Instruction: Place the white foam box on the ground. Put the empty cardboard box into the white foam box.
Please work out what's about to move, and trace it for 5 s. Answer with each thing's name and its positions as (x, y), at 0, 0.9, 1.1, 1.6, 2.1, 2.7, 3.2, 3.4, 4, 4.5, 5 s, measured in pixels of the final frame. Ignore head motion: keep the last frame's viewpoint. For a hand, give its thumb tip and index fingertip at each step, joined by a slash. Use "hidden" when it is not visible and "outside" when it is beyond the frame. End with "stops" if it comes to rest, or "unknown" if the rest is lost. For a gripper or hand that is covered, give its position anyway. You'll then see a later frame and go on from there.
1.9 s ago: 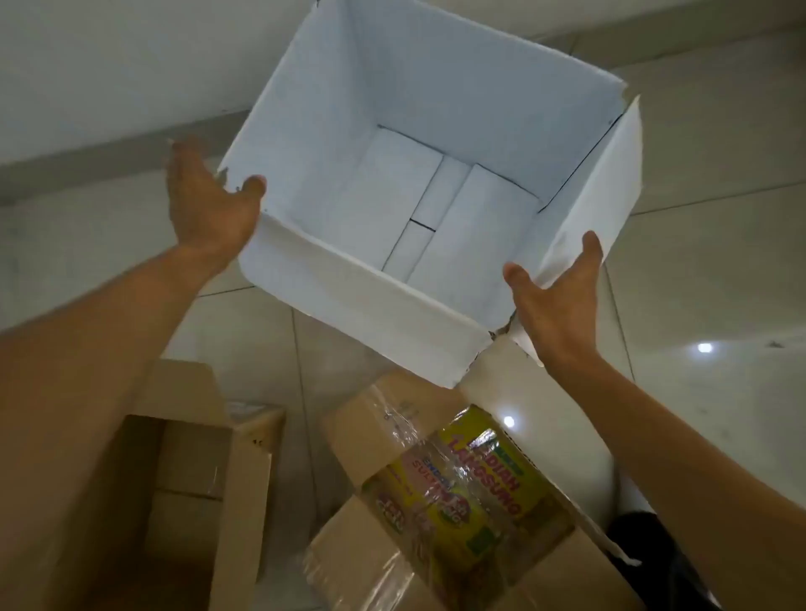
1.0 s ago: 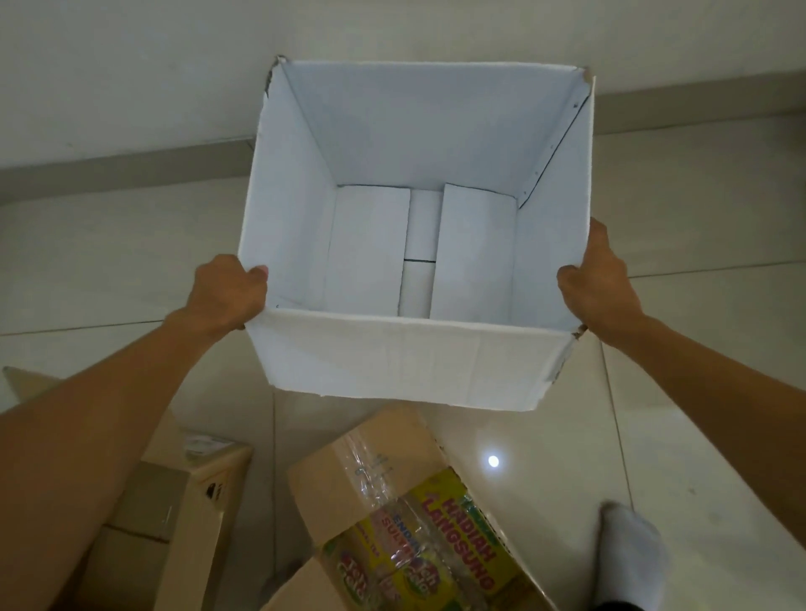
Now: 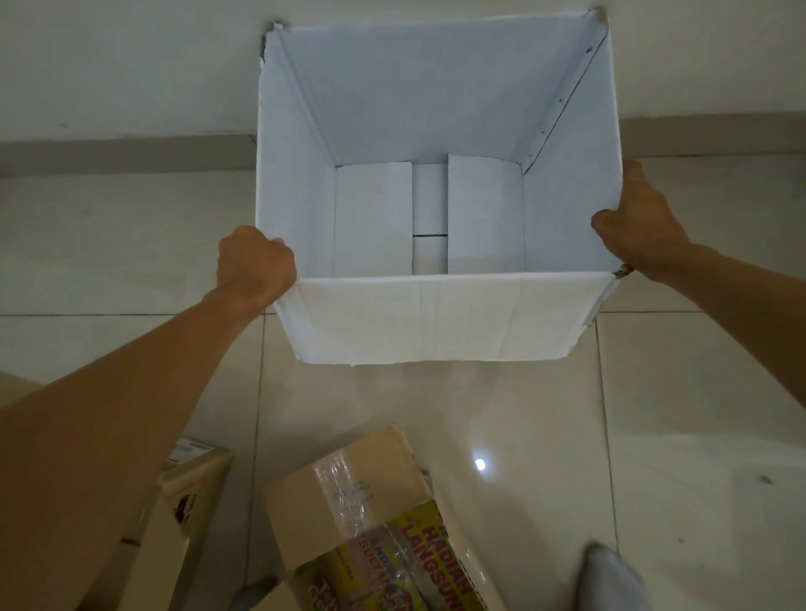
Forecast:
large white box: (437, 195) (431, 230) stops
plain brown cardboard box: (139, 529) (139, 529) (139, 529) (139, 529) (139, 529) (117, 520) (109, 525) (103, 529) (24, 555) outside (163, 207)
left hand: (273, 237)/(265, 251) (172, 379)/(151, 343) (49, 484)/(43, 438) outside outside outside outside outside outside unknown
right hand: (599, 213)/(607, 172) (346, 406)/(393, 330) (216, 523)/(271, 440) outside outside (51, 500)/(45, 417) (59, 473)/(67, 407) (48, 518)/(73, 488) (22, 589)/(39, 604) outside unknown

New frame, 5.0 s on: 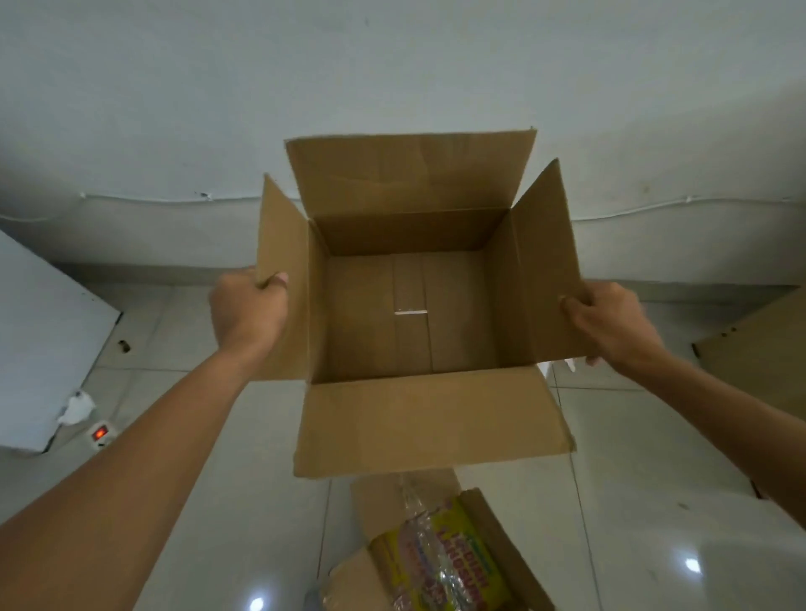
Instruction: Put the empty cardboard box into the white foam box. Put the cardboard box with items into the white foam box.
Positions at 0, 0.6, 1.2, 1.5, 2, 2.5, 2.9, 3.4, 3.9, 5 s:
plain brown cardboard box: (416, 300) (466, 253) (476, 267) (462, 289) (456, 300) (456, 305) (454, 304) stops
small taped cardboard box with yellow print inside: (435, 554) (435, 554) (435, 554) (435, 554) (435, 554) (435, 554) (435, 554) (435, 554) (435, 554) (441, 571)
left hand: (281, 270)/(280, 294) (385, 211)/(376, 223) (403, 225)/(394, 237) (395, 252)/(392, 259) (395, 272)/(390, 277) (405, 297)/(395, 280) (402, 325)/(393, 302) (401, 332)/(386, 315) (395, 433)/(378, 408) outside/(342, 572)
right hand: (567, 299)/(564, 319) (575, 264)/(572, 275) (576, 272)/(574, 279) (557, 286)/(557, 296) (540, 298)/(542, 306) (539, 313)/(539, 300) (545, 330)/(549, 303) (531, 327)/(541, 311) (521, 427)/(528, 405) outside

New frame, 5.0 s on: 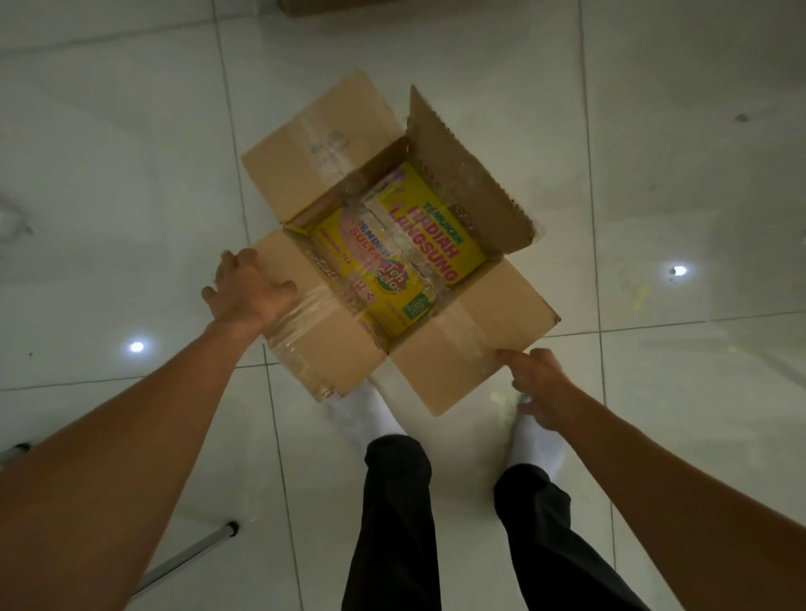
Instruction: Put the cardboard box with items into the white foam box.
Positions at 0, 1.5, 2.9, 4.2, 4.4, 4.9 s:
small taped cardboard box with yellow print inside: (393, 246) (397, 218) outside outside outside outside
left hand: (290, 286)/(251, 254) (236, 206)/(210, 244) unknown
right hand: (490, 354)/(513, 357) (534, 187)/(524, 190) outside outside outside outside

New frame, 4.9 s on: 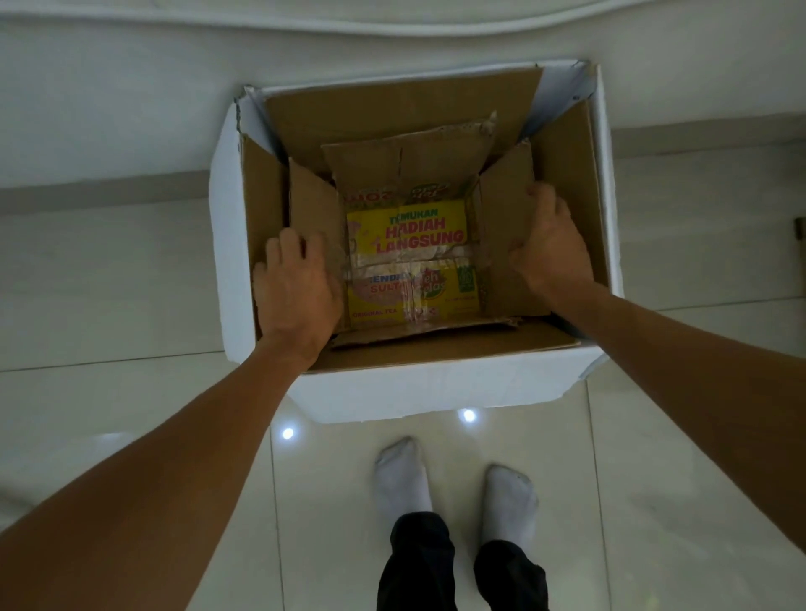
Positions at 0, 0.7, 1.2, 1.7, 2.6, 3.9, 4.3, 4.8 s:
large white box: (419, 246) (419, 246) (419, 246) (419, 246) (419, 246) (520, 308) (599, 332) (679, 318)
plain brown cardboard box: (419, 224) (419, 224) (419, 224) (419, 224) (419, 224) (555, 318) (665, 348) (767, 324)
small taped cardboard box with yellow print inside: (413, 249) (414, 255) (411, 251) (405, 249) (415, 248) (578, 396) (712, 437) outside
left hand: (326, 269)/(311, 241) (390, 337)/(312, 248) (418, 321)/(373, 286) (428, 328)/(367, 335) (301, 260)/(268, 176) (425, 449)/(429, 450) (569, 485)/(569, 486) (713, 433)/(708, 432)
right hand: (506, 239)/(531, 188) (474, 334)/(494, 257) (434, 213)/(433, 197) (426, 211)/(420, 169) (551, 267)/(552, 205) (774, 459)/(766, 434) outside outside

